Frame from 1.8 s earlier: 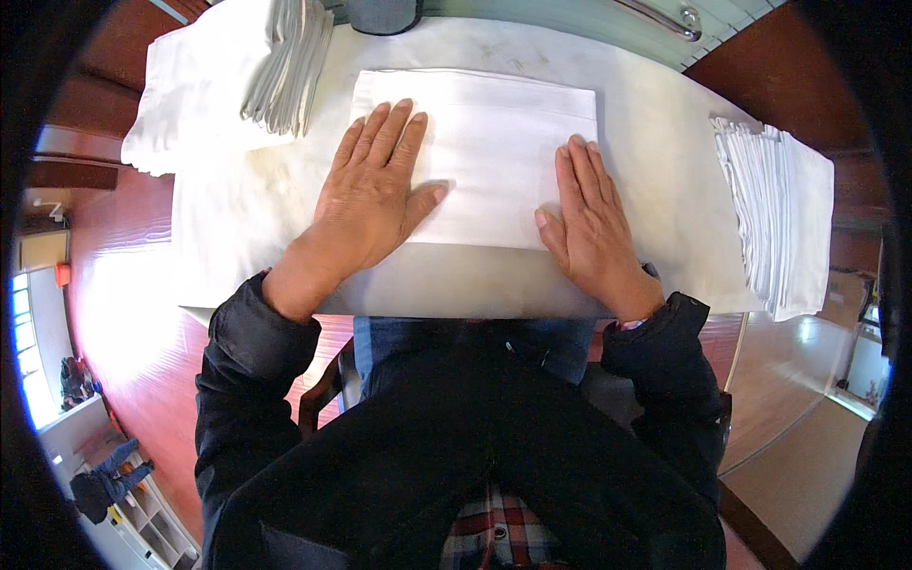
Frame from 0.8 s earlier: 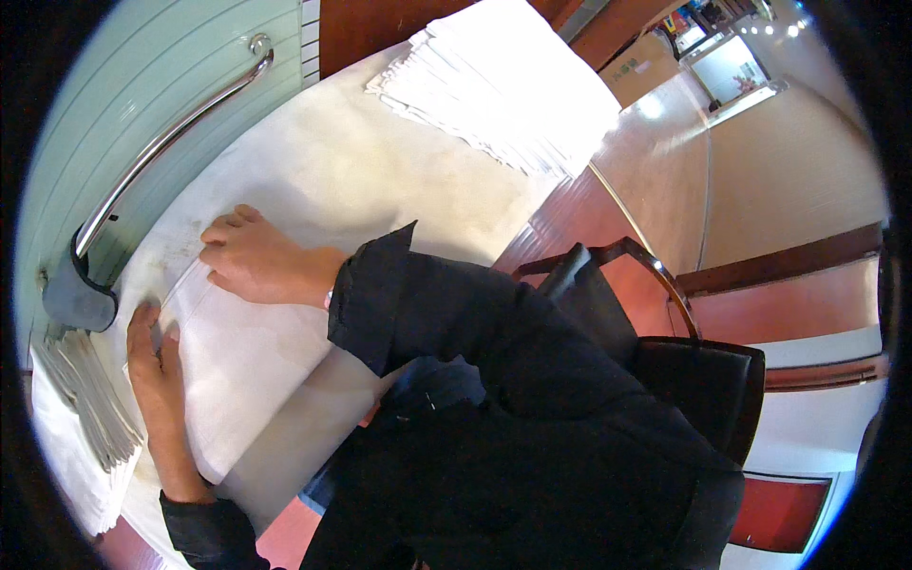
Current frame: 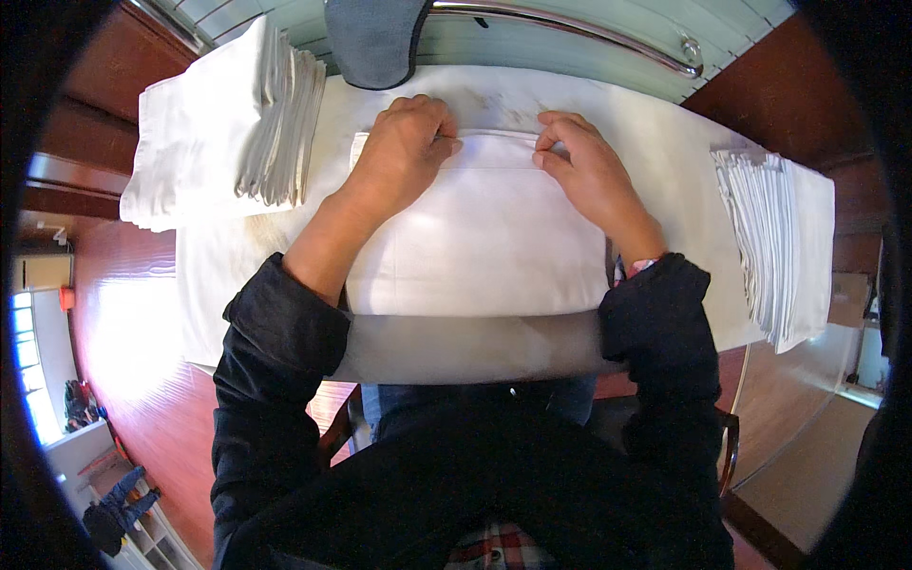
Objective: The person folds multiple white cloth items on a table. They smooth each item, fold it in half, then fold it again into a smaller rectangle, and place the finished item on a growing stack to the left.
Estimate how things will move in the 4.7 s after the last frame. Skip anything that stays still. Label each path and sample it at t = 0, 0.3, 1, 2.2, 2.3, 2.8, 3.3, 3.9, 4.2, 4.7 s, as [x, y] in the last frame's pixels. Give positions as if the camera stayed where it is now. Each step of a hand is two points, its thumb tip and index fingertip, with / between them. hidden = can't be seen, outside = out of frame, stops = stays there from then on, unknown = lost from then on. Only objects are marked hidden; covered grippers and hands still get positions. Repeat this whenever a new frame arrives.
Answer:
left hand: [454, 143]/[444, 135] [450, 144]/[446, 134] [447, 137]/[446, 129] [474, 283]/[485, 205] [465, 324]/[479, 258] [406, 281]/[421, 230] [379, 289]/[403, 234] [468, 197]/[444, 132] [468, 198]/[439, 130] [457, 241]/[444, 174]
right hand: [541, 156]/[546, 146] [538, 154]/[540, 139] [542, 146]/[548, 139] [544, 151]/[546, 120] [531, 214]/[523, 167] [497, 291]/[479, 245] [561, 282]/[550, 237] [522, 193]/[539, 141] [523, 194]/[544, 141] [513, 247]/[527, 186]

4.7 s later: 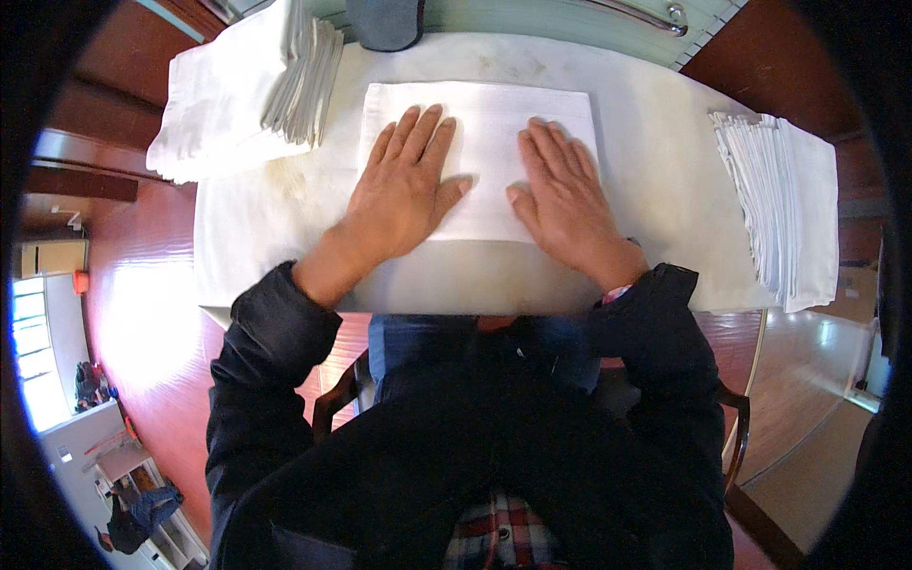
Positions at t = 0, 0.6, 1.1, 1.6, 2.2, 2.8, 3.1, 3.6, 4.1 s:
white cloth napkin: [484, 157] [481, 155] [484, 162] [479, 181] [479, 201] [478, 188] [478, 187] [492, 183] [476, 189]
left hand: [462, 184]/[449, 124] [389, 231]/[414, 190] [334, 193]/[344, 164] [376, 106]/[375, 91] [472, 179]/[462, 115] [466, 221]/[434, 146] [474, 251]/[449, 168] [490, 297]/[488, 202] [362, 195]/[343, 166]
right hand: [516, 192]/[527, 135] [597, 240]/[577, 204] [652, 202]/[646, 163] [592, 119]/[584, 108] [497, 181]/[514, 123] [515, 235]/[530, 156] [537, 271]/[556, 192] [626, 213]/[615, 192] [611, 177]/[596, 183]

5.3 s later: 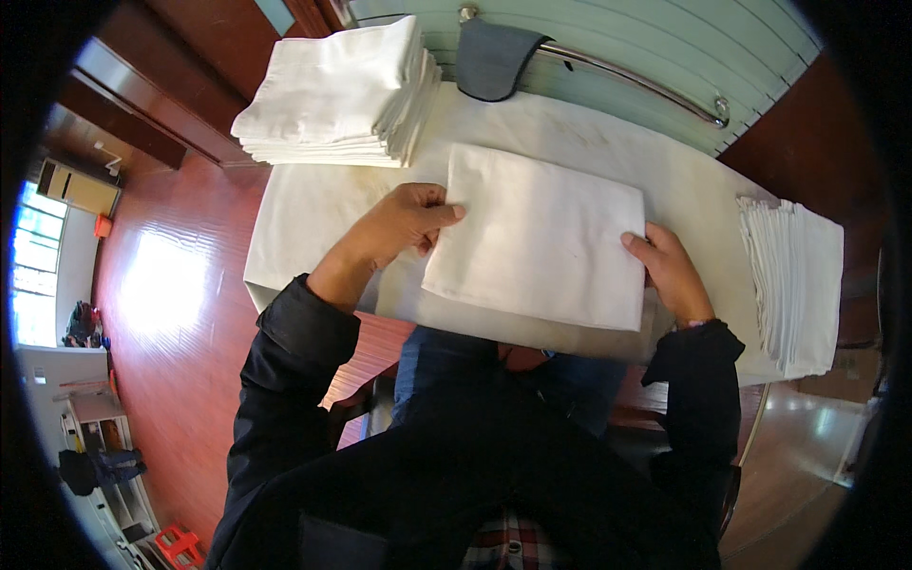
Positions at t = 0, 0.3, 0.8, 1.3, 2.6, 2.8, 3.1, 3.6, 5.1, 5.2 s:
white cloth napkin: [539, 238] [505, 184] [236, 82] [277, 94] [331, 79] stops
white cloth napkin: [818, 292] [818, 292] [818, 292] [818, 292] [824, 279] [826, 278] [823, 280] [836, 230] [572, 307] [573, 306]
left hand: [464, 210]/[456, 222] [424, 168]/[421, 177] [252, 61]/[253, 65] [277, 87]/[276, 85] [358, 66]/[347, 39] [363, 66]/[352, 39] [369, 65]/[353, 37] [419, 80]/[390, 28] [591, 235]/[588, 231] [594, 238]/[591, 235]
right hand: [627, 234]/[619, 240] [658, 192]/[643, 180] [401, 25]/[407, 30] [417, 66]/[424, 73] [798, 261]/[800, 266] stops

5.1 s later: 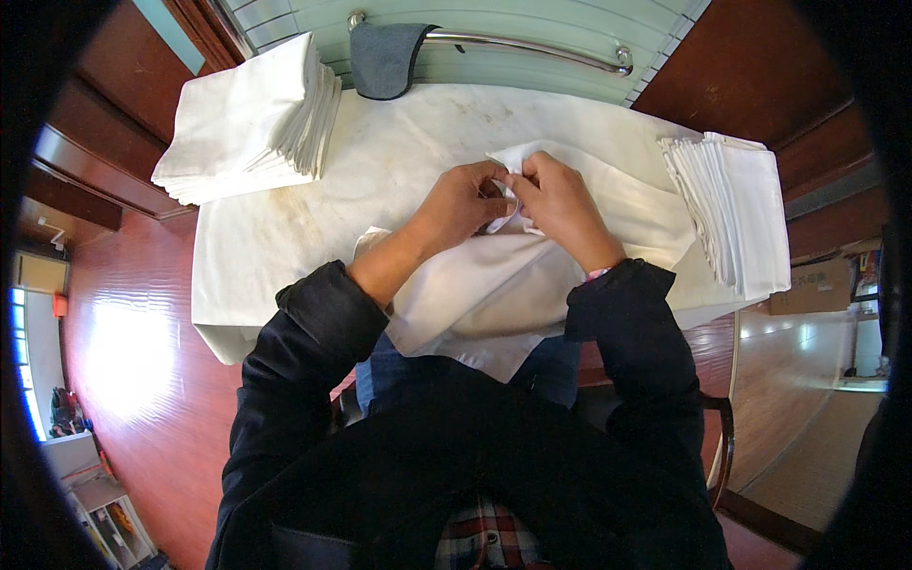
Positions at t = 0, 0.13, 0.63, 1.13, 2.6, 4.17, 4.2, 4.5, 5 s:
white cloth napkin: [499, 278] [498, 276] [497, 277] [591, 249] [497, 218] [517, 210] [519, 213] [521, 225] [509, 243]
left hand: [509, 206]/[506, 203] [512, 208]/[509, 206] [529, 215]/[522, 209] [556, 254]/[527, 233] unknown
right hand: [505, 178]/[526, 183] [522, 179]/[529, 188] [530, 172]/[530, 185] [778, 110]/[751, 85] unknown

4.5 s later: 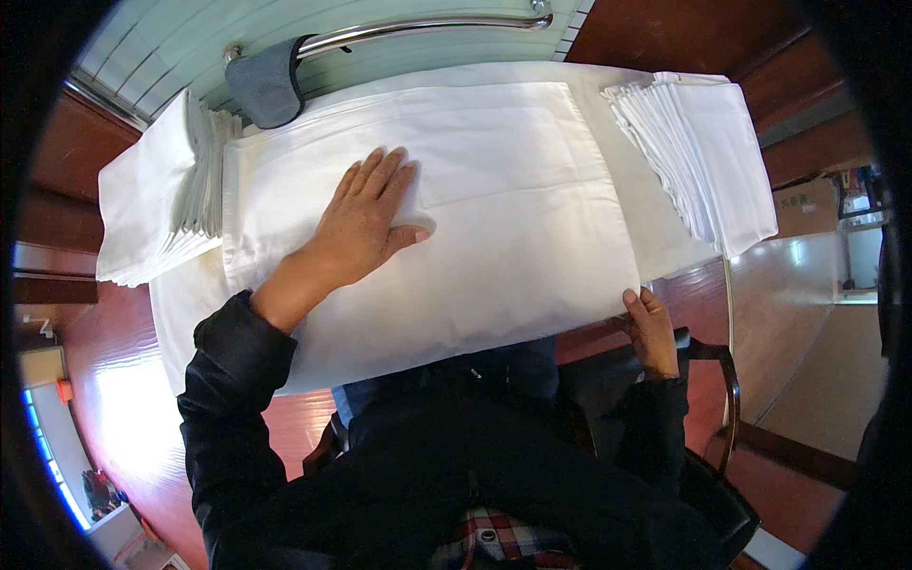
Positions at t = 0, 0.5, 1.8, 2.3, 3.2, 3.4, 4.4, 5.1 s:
white cloth napkin: [449, 228] [446, 245] [453, 217] [461, 221] [415, 232] [410, 224] [384, 223] [378, 224]
left hand: [418, 231]/[409, 166] [437, 226]/[423, 160] [377, 112]/[373, 106] [385, 108]/[387, 95] [381, 278]/[363, 214] [384, 193]/[363, 149] [298, 137]/[296, 130] [300, 134]/[297, 129]
right hand: [629, 288]/[619, 288] [657, 290]/[649, 299] [558, 98]/[564, 102] [577, 98]/[582, 99] [487, 237]/[479, 181] [413, 191]/[408, 145] [395, 116]/[393, 105] [393, 104]/[396, 100]

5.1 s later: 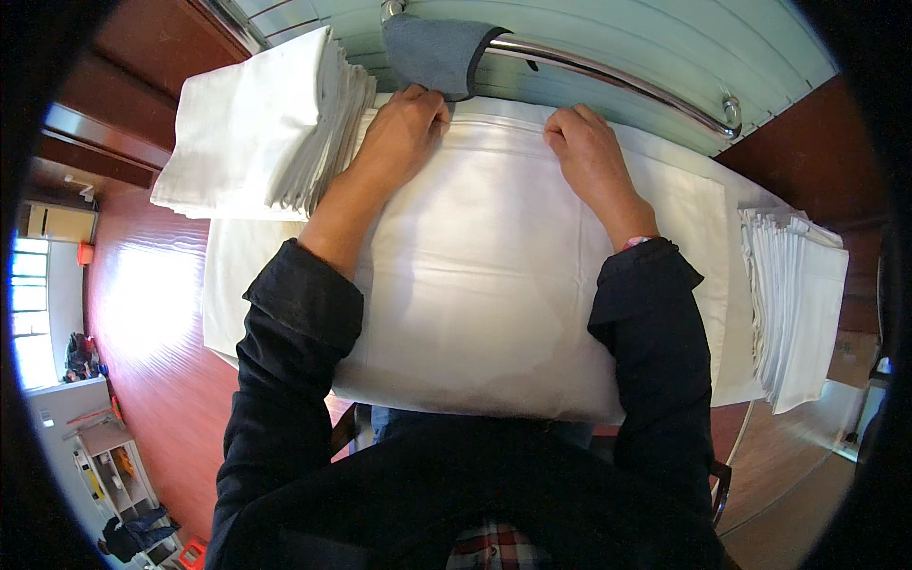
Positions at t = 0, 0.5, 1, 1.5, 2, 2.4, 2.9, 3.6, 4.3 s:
white cloth napkin: [492, 256] [493, 256] [494, 256] [494, 261] [495, 260] [498, 261] [541, 271] [568, 364] [546, 352]
left hand: [441, 125]/[439, 119] [436, 120]/[436, 110] [436, 111]/[442, 101] [431, 109]/[432, 103] [427, 109]/[429, 103] [425, 102]/[427, 93] [408, 105]/[423, 90] [355, 349]/[373, 342] [366, 408]/[367, 401]
right hand: [551, 136]/[555, 134] [547, 133]/[554, 133] [548, 131]/[554, 128] [553, 135]/[565, 133] [560, 141]/[574, 139] [573, 142]/[587, 135] [706, 195]/[707, 186] [731, 384]/[734, 367] [687, 422]/[693, 413]

